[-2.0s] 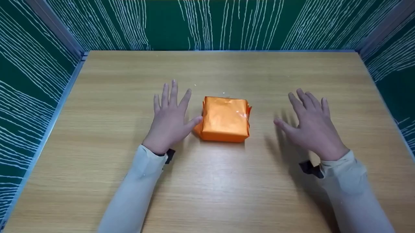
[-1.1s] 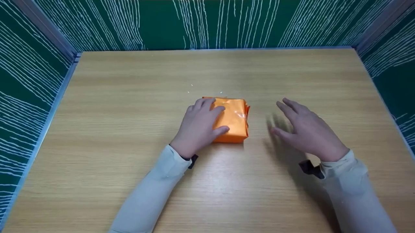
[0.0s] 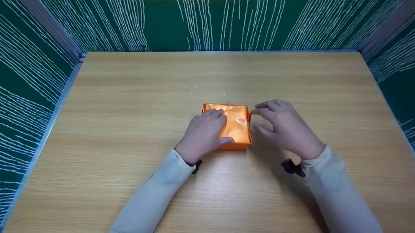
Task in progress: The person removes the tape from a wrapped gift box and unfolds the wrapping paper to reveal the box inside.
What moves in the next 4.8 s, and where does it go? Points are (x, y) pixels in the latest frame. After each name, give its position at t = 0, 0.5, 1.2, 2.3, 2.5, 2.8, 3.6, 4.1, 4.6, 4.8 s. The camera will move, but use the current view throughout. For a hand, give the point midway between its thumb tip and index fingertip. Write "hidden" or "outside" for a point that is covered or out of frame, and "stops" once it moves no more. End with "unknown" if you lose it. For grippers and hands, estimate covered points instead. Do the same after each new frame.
right hand: (261, 120) (255, 125) (253, 128) (251, 131) (252, 128) (250, 130) (258, 130) stops

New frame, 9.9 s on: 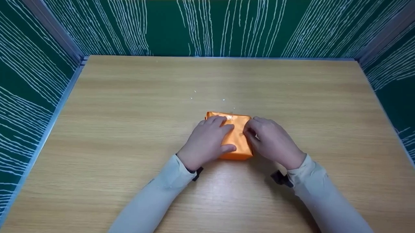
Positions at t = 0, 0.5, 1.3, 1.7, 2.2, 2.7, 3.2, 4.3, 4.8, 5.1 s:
right hand: (254, 132) (249, 134) (248, 135) (249, 134) (253, 132) (255, 133) (257, 134) (270, 135) (274, 132) (270, 126)

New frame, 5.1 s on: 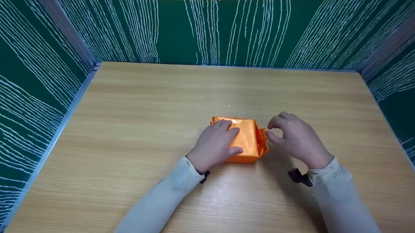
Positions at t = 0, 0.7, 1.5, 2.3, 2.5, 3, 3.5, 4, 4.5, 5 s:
left hand: (249, 139) (247, 136) (228, 133) (224, 131) (223, 130) (218, 125) (223, 134) (220, 132) (216, 132) (207, 131)
right hand: (274, 132) (252, 148) stops

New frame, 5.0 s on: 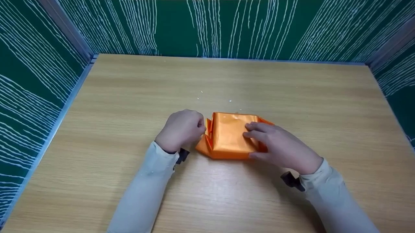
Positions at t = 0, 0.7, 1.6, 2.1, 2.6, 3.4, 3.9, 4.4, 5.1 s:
left hand: (208, 128) (197, 130) (200, 123) (235, 111) (242, 129) stops
right hand: (255, 146) (254, 146) (255, 146) (255, 147) (255, 146) (263, 129) (259, 118) (244, 118) (244, 122)

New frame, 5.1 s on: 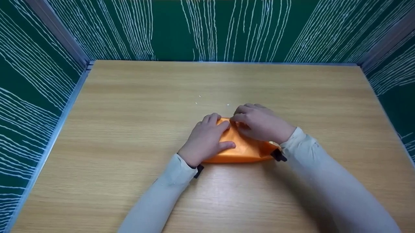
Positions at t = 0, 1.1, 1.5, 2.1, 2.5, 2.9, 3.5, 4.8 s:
right hand: (242, 126) (240, 123) (242, 121) (242, 118) (241, 117) (241, 118) (243, 120) (245, 120)

